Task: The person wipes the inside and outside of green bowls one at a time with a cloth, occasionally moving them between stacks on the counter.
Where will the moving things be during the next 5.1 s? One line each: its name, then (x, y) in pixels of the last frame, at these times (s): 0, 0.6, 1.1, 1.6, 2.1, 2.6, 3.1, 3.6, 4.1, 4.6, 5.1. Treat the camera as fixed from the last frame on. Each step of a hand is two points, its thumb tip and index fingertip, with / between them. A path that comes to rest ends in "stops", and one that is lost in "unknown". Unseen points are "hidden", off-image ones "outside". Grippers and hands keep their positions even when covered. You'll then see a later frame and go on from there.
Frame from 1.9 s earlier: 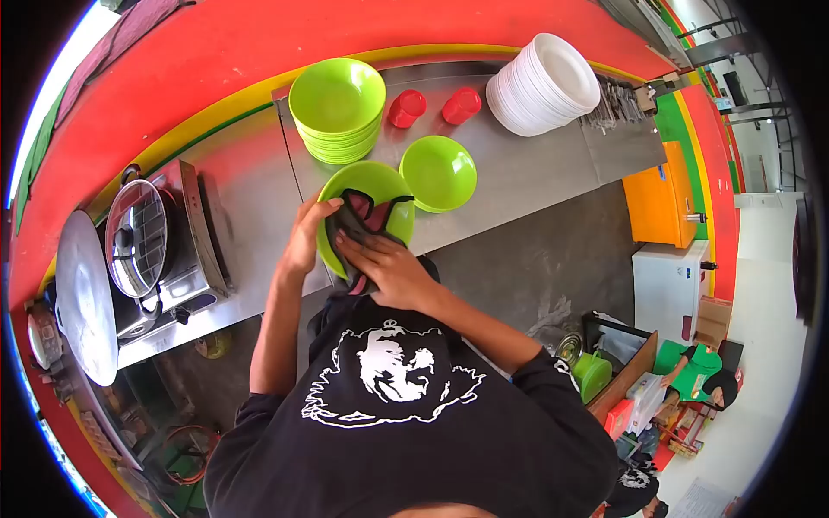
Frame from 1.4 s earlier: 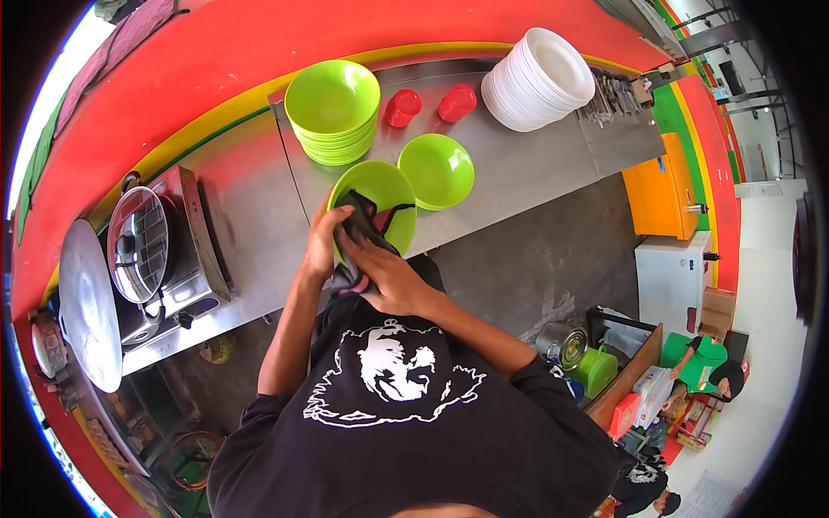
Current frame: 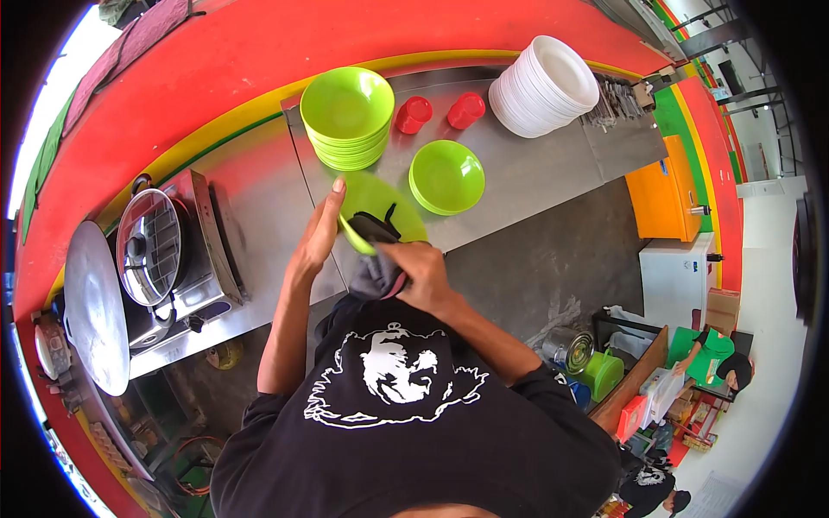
dark grey and pink cloth: (374, 259) (394, 209) (372, 237) (402, 228) (376, 218) (423, 214) (374, 231) (402, 226) (369, 248) (401, 215) (410, 214)
green plastic bowl: (381, 220) (368, 240) (358, 251) (362, 239) (367, 234) (370, 221) (369, 245) (357, 222) (363, 263) (363, 224) (363, 232)
left hand: (335, 184)/(353, 186) (326, 190)/(353, 215) (315, 187)/(331, 230) (318, 195)/(331, 231) (325, 189)/(340, 222) (317, 182)/(345, 202) (349, 198)/(359, 226) (297, 225)/(325, 219) (359, 215)/(356, 236) (302, 201)/(333, 214) (322, 193)/(347, 209)
right hand: (386, 286)/(377, 243) (395, 254)/(378, 216) (364, 229)/(376, 206) (405, 200)/(400, 222) (385, 203)/(388, 189) (419, 190)/(409, 190) (379, 214)/(383, 194) (414, 207)/(406, 201) (360, 237)/(372, 213) (417, 194)/(411, 190) (415, 190)/(403, 191)

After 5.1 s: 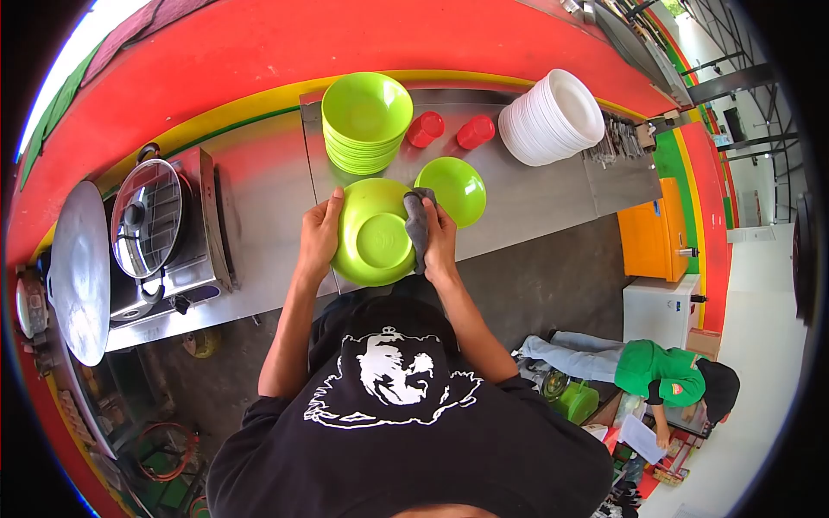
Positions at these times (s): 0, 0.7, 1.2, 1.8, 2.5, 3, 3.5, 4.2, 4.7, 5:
dark grey and pink cloth: (417, 223) (423, 227) (452, 263) (503, 228) (492, 203) (504, 195) (483, 173) (412, 125) (427, 133) (435, 199)
green plastic bowl: (374, 232) (381, 208) (413, 221) (460, 211) (457, 194) stops
green plastic bowl: (367, 109) (367, 109) (367, 109) (367, 109) (367, 109) (367, 109) (367, 109) (365, 107) (377, 109) (371, 194)
left hand: (337, 190)/(357, 209) (321, 180)/(348, 191) (353, 192)/(376, 221) (435, 203)/(433, 190) (427, 197)/(413, 181) (429, 196)/(417, 184) (413, 179)/(391, 167) (334, 112)/(320, 104) (339, 115)/(326, 98) (326, 177)/(343, 166)
right hand: (425, 200)/(412, 199) (439, 209)/(428, 197) (465, 233)/(441, 230) (500, 223)/(496, 222) (489, 192)/(490, 193) (507, 181)/(503, 183) (491, 166)/(484, 159) (411, 106)/(409, 109) (432, 113)/(429, 108) (447, 180)/(441, 174)

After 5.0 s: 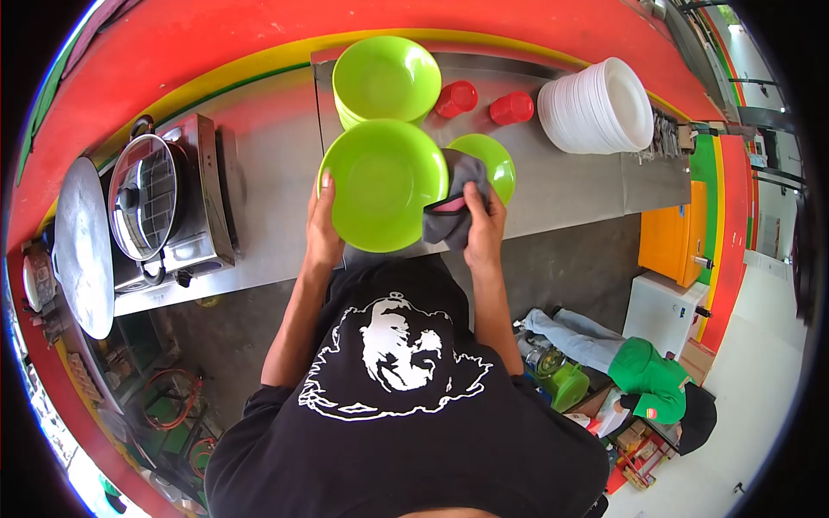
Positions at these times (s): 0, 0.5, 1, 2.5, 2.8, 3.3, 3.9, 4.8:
dark grey and pink cloth: (456, 201) (394, 193) (386, 223) (384, 231) (404, 213) (381, 230) (366, 228) (378, 210)
green plastic bowl: (383, 185) (387, 212) (406, 205) (400, 198) (396, 223) (403, 202) (386, 199) (369, 210)
left hand: (329, 174)/(351, 156) (348, 193)/(364, 177) (362, 188)/(385, 177) (369, 212)/(379, 188) (386, 225)/(391, 184) (375, 209)/(384, 172) (351, 199)/(369, 185) (348, 210)/(354, 173)
right hand: (473, 183)/(467, 170) (377, 244)/(389, 201) (358, 278)/(369, 227) (384, 275)/(377, 244) (401, 268)/(395, 223) (357, 292)/(369, 222) (374, 275)/(363, 242) (390, 258)/(372, 228)

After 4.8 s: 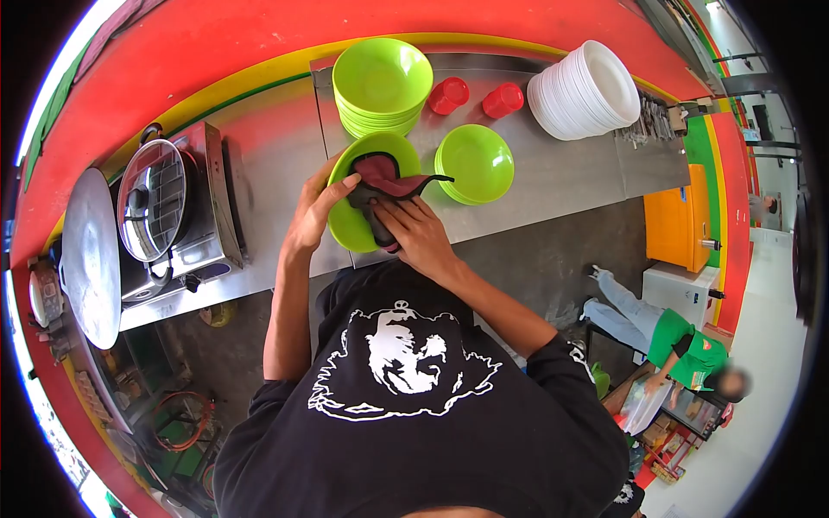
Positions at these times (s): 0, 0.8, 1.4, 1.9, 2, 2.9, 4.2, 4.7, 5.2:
dark grey and pink cloth: (382, 192) (373, 203) (412, 186) (418, 201) (434, 199) (516, 169) (545, 200) (542, 193) (549, 210)
green plastic bowl: (373, 190) (390, 180) (401, 180) (435, 171) (442, 171) (506, 209) (523, 208) (522, 203) (526, 218)
left hand: (353, 181)/(357, 153) (369, 175)/(371, 154) (375, 168)/(378, 148) (395, 153)/(412, 151) (403, 147)/(424, 144) (458, 177)/(470, 191) (485, 173)/(496, 187) (487, 195)/(500, 192) (495, 184)/(507, 185)
right hand: (397, 240)/(377, 207) (364, 256)/(361, 202) (404, 232)/(410, 198) (428, 250)/(416, 206) (455, 238)/(440, 208) (522, 226)/(505, 190) (541, 200)/(534, 162) (543, 194)/(539, 161) (548, 201)/(535, 173)

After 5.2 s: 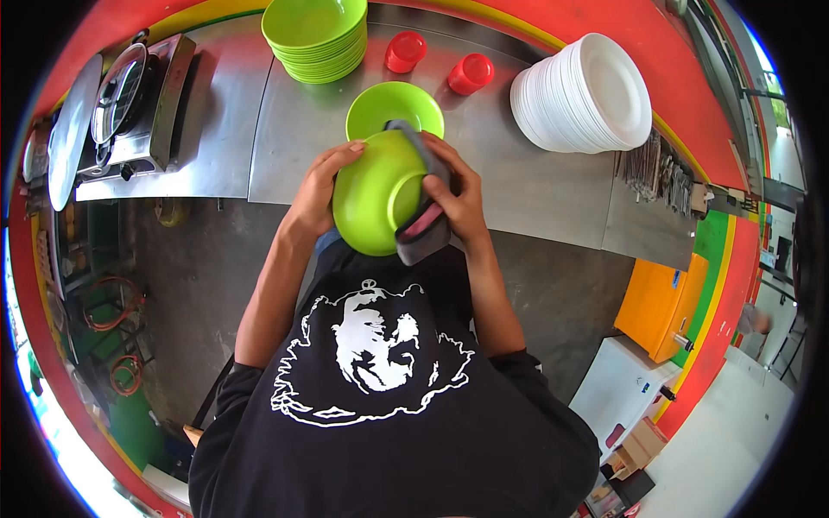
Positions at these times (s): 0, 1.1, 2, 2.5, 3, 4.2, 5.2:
dark grey and pink cloth: (426, 194) (409, 163) (423, 197) (443, 191) (444, 180) (433, 176) (333, 115)
green plastic bowl: (385, 193) (381, 174) (381, 174) (388, 168) (397, 143) (394, 129) (396, 125)
left hand: (347, 135)/(378, 145) (357, 116)/(374, 150) (316, 140)/(337, 143) (344, 162)/(345, 128) (354, 130)/(352, 111) (353, 121)/(347, 98) (253, 74)/(264, 59)
right hand: (423, 180)/(426, 142) (404, 165)/(395, 132) (451, 137)/(430, 156) (447, 158)/(426, 145) (449, 142)/(455, 164) (455, 146)/(447, 166) (371, 111)/(367, 99)

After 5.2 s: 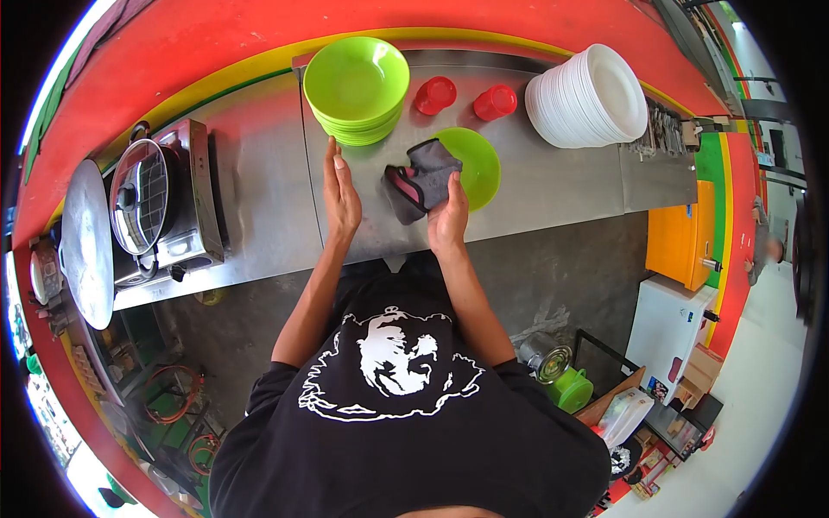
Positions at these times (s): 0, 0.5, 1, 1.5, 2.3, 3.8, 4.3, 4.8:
dark grey and pink cloth: (420, 180) (406, 113) (414, 78) (435, 122) (356, 197) (358, 231) (352, 223) (348, 215)
green plastic bowl: (356, 79) (357, 78) (360, 80) (363, 114) (352, 207) (358, 205) (359, 189) (354, 179)
left hand: (338, 158)/(331, 137) (302, 101)/(306, 80) (302, 80)/(308, 60) (308, 121)/(297, 91) (301, 186)/(325, 174) (316, 182)/(336, 172) (304, 169)/(332, 161) (301, 180)/(318, 165)
right hand: (458, 172)/(444, 159) (420, 100)/(404, 97) (418, 79)/(411, 72) (442, 137)/(432, 119) (327, 239)/(329, 207) (332, 284)/(340, 229) (355, 254)/(336, 224) (352, 245)/(327, 216)

